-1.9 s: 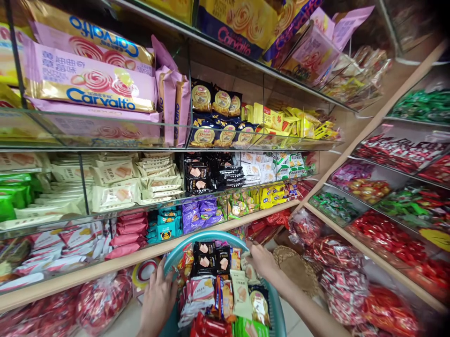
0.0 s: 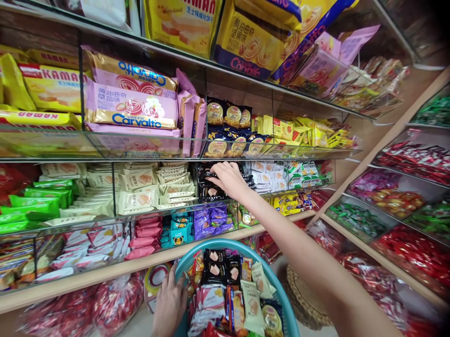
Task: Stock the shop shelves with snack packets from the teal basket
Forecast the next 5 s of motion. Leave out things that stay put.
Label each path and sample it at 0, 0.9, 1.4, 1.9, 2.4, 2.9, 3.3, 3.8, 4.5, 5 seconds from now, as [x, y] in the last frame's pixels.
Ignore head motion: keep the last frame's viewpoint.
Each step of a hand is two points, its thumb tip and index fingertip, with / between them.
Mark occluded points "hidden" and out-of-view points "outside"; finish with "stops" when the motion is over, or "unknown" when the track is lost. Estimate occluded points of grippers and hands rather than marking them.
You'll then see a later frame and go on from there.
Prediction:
right hand: [209, 178]/[211, 175] [240, 276]/[241, 265] [240, 276]/[236, 268] [236, 277]/[231, 262] [233, 278]/[226, 251] [236, 287]/[226, 249] [238, 287]/[225, 249] [237, 290]/[224, 249] [244, 265]/[240, 239] [236, 279]/[233, 245]

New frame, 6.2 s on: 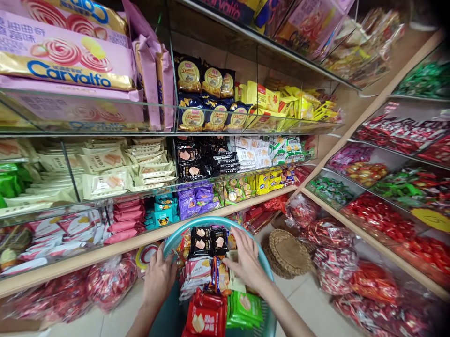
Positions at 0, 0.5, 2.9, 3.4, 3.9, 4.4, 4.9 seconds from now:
black snack packet: hidden hidden [223, 157] [224, 156] [225, 193] [215, 223] [211, 225]
right hand: [227, 258]/[230, 229] [217, 255]/[211, 223] [219, 151]/[214, 148] [228, 156]/[223, 144] [231, 190]/[230, 187] [217, 221]/[216, 216] [211, 223]/[209, 219]

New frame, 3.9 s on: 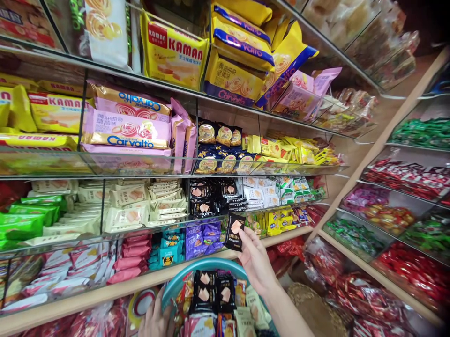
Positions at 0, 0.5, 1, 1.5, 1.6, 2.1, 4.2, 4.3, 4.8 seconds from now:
black snack packet: [236, 232] [223, 266] [219, 269] [206, 274] stops
black snack packet: hidden hidden hidden hidden hidden hidden [238, 197] [238, 199] [242, 209]
right hand: [241, 231]/[241, 227] [226, 264]/[225, 258] [219, 266]/[217, 261] [209, 269]/[204, 264] [208, 270]/[203, 266] [210, 269]/[205, 269] [244, 184]/[241, 189] [246, 184]/[244, 188] [257, 205]/[255, 207]

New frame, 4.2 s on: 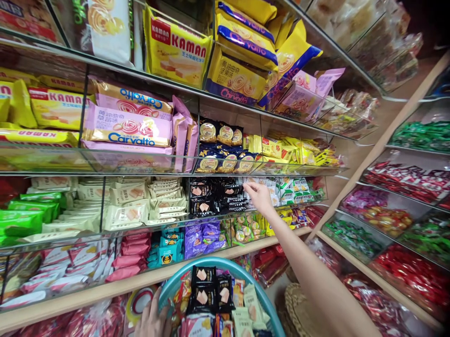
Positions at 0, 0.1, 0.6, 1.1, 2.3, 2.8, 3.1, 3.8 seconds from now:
black snack packet: [238, 198] [238, 199] [241, 209] [217, 279] [201, 308] [208, 297] [207, 294] [208, 292]
left hand: [164, 317]/[170, 309] [164, 317]/[170, 309] [164, 318]/[169, 311] [167, 314]/[170, 307] [193, 321]/[200, 294] [199, 306]/[207, 286] [200, 305]/[212, 274] [198, 304]/[211, 274]
right hand: [244, 185]/[241, 189] [246, 184]/[244, 188] [257, 205]/[254, 207] [230, 267]/[227, 273] [232, 298]/[227, 303] [224, 314]/[221, 271] [223, 318]/[220, 262] [223, 317]/[221, 264]

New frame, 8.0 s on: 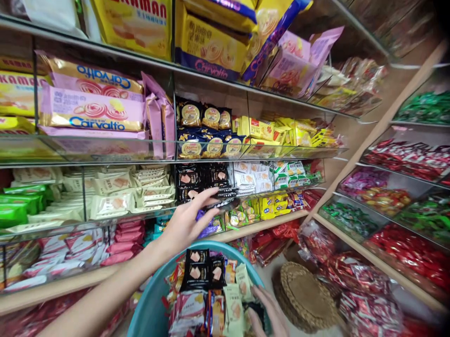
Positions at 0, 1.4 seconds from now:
black snack packet: [225, 198] [196, 310]
left hand: [215, 212]/[217, 190] [145, 313]/[145, 307]
right hand: [254, 308]/[254, 290] [203, 321]/[197, 297]

